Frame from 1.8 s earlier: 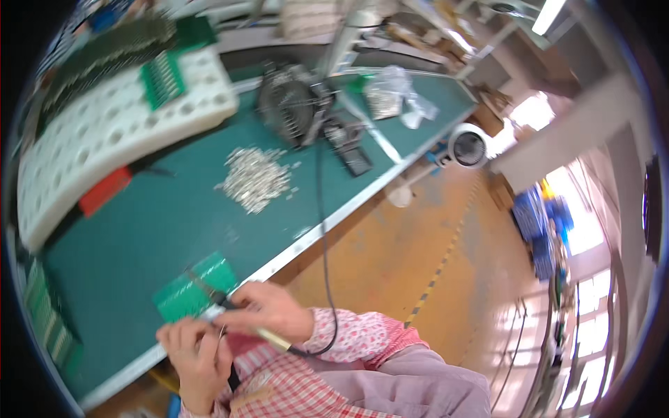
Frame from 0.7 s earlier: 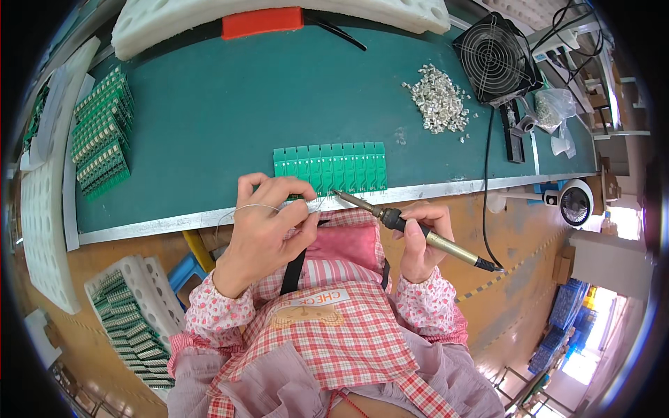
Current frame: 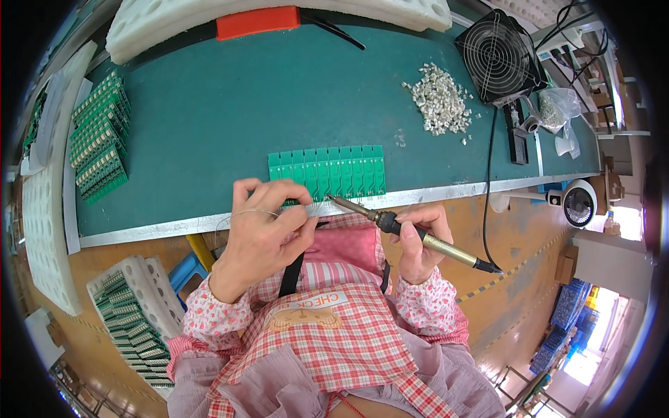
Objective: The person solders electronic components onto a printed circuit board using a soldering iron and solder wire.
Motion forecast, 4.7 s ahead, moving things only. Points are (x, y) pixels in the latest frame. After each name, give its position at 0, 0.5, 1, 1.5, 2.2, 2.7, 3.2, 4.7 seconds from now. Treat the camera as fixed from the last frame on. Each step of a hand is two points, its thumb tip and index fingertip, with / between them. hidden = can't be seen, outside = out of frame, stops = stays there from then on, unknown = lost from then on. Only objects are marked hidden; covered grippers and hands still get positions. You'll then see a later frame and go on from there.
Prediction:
soldering iron: (402, 228) (398, 227) (395, 227) (401, 227) (387, 227) (386, 229) (388, 227) (369, 227)
thin solder wire: (263, 212) (254, 214) (257, 212) (246, 218) (248, 215) (251, 214) (238, 219) (230, 211)
left hand: (308, 220)/(298, 225) (295, 223)/(283, 231) (302, 219)/(293, 222) (288, 225)/(275, 233) (292, 221)/(282, 225) (293, 223)/(279, 230) (280, 226)/(268, 234) (277, 221)/(264, 227)
right hand: (403, 223)/(406, 216) (402, 223)/(406, 216) (395, 222)/(398, 214) (398, 222)/(402, 212) (388, 222)/(391, 215) (386, 223)/(389, 217) (390, 221)/(393, 212) (367, 219)/(372, 213)

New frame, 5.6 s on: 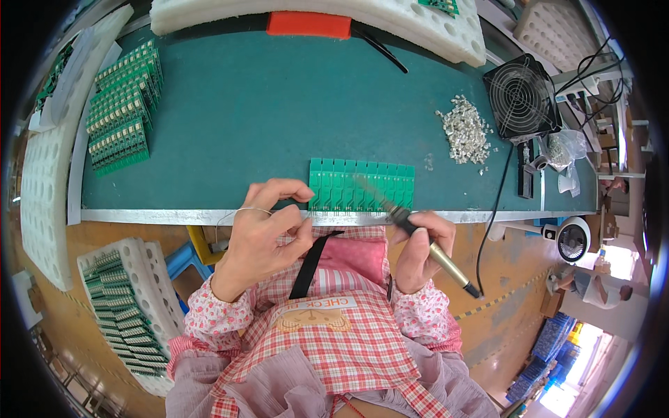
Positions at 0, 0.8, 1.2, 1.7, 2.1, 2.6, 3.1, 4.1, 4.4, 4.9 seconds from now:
soldering iron: (414, 230) (433, 170) (419, 183) (397, 187) (397, 161) (447, 156) (421, 148) (415, 149) (421, 148) (421, 143)
thin solder wire: (261, 210) (269, 201) (271, 188) (310, 193) (339, 150) (304, 87) (296, 92) stops
green circuit board panel: (362, 185) (390, 145) (373, 153) (363, 148) (369, 149) stops
left hand: (305, 226)/(295, 230) (301, 207)/(290, 211) (303, 192)/(299, 190) (348, 207)/(348, 201) (352, 170)/(347, 162) (334, 102)/(324, 104) (332, 113)/(314, 116) (332, 115)/(316, 117) (333, 117)/(318, 118) (335, 116)/(322, 118)
right hand: (407, 226)/(411, 216) (392, 181)/(446, 142) (388, 196)/(425, 159) (374, 205)/(389, 176) (383, 188)/(390, 173) (432, 147)/(440, 139) (414, 139)/(422, 137) (406, 145)/(415, 139) (420, 141)/(423, 137) (420, 137)/(421, 133)

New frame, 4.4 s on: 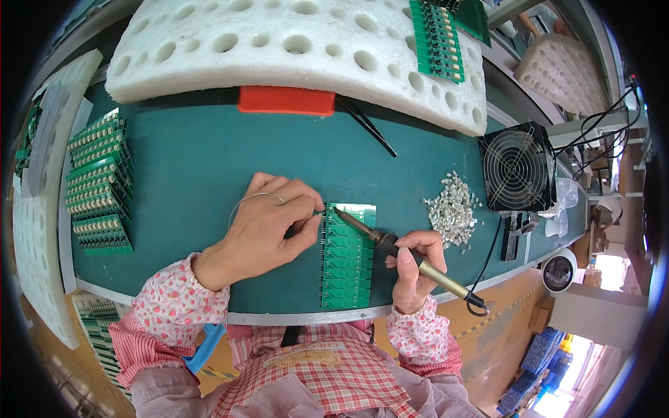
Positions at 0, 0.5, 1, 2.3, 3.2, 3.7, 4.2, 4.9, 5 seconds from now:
right hand: (401, 248)/(405, 239) (401, 243)/(403, 234) (400, 244)/(403, 236) (403, 250)/(402, 241) (403, 248)/(404, 239) (400, 250)/(400, 240) (399, 250)/(400, 240) (396, 257)/(401, 244) (382, 269)/(393, 255)

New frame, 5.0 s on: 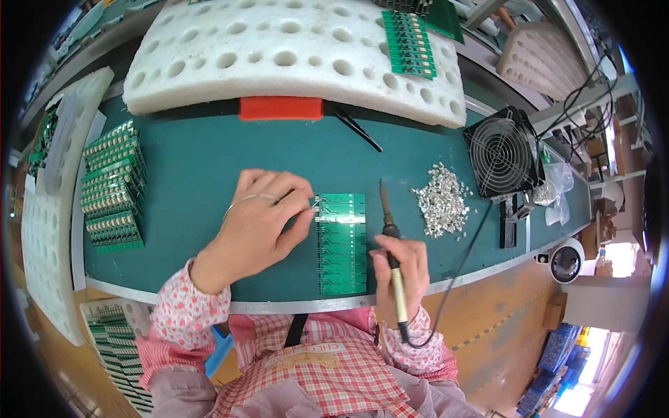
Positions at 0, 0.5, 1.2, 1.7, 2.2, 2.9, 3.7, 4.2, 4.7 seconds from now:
soldering iron: (393, 251) (365, 279) (406, 248) (408, 244) (415, 243) (393, 249) (388, 252) (388, 258) (383, 263)
thin solder wire: (267, 196) (292, 286) (248, 208) (247, 153) (250, 171) (254, 189) (260, 191) stops
left hand: (303, 215)/(297, 213) (322, 291)/(318, 289) (291, 232)/(281, 230) (296, 185)/(284, 190) unknown
right hand: (376, 255)/(384, 238) (345, 292)/(349, 281) (395, 250)/(404, 232) (407, 237)/(411, 233) (416, 236)/(417, 232) (390, 242)/(394, 238) (385, 247)/(391, 241) (379, 252)/(386, 247) (370, 259)/(383, 253)

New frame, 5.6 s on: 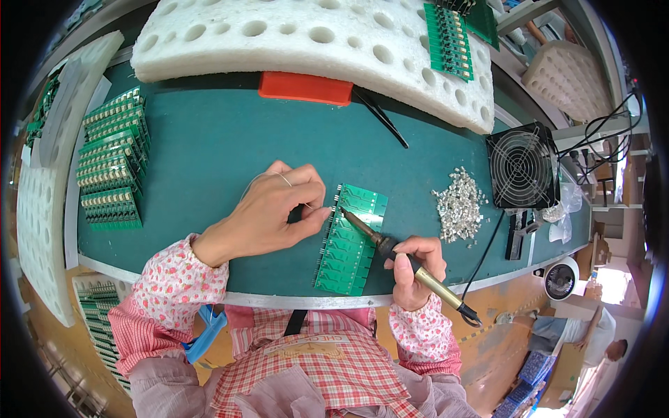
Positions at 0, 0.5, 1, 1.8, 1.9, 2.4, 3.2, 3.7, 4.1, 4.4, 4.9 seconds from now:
soldering iron: (401, 259) (414, 262) (403, 271) (400, 271) (402, 270) (400, 268) (400, 279) stops
thin solder wire: (282, 178) (274, 182) (279, 188) (281, 188) (281, 186) (283, 187) (283, 193) stops
left hand: (319, 215)/(302, 218) (315, 217)/(297, 220) (314, 225)/(297, 226) (318, 228)/(302, 229) (318, 225)/(302, 226) (325, 225)/(309, 223) (312, 235)/(299, 234) stops
right hand: (393, 254)/(400, 248) (410, 257)/(416, 250) (398, 262)/(404, 258) (390, 264)/(400, 262) (394, 264)/(402, 260) (392, 261)/(398, 256) (400, 274)/(404, 268) (397, 271)/(402, 266) unknown

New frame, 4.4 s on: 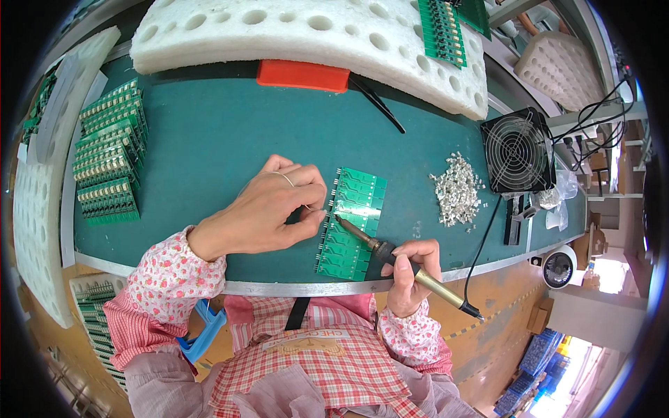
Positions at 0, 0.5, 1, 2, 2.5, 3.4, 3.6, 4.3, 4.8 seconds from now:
soldering iron: (399, 261) (402, 261) (404, 264) (409, 270) (399, 270) (398, 269) (402, 270) (397, 268) (384, 261)
thin solder wire: (283, 177) (285, 178) (285, 179) (271, 196) (281, 194) (282, 193) (282, 192) (284, 194) (285, 265)
left hand: (314, 220)/(303, 218) (316, 220)/(303, 218) (316, 224)/(304, 219) (306, 232)/(295, 232) (316, 237)/(305, 232) (314, 232)/(304, 231) (313, 232)/(303, 231) (317, 231)/(307, 229) (325, 275)/(324, 273)

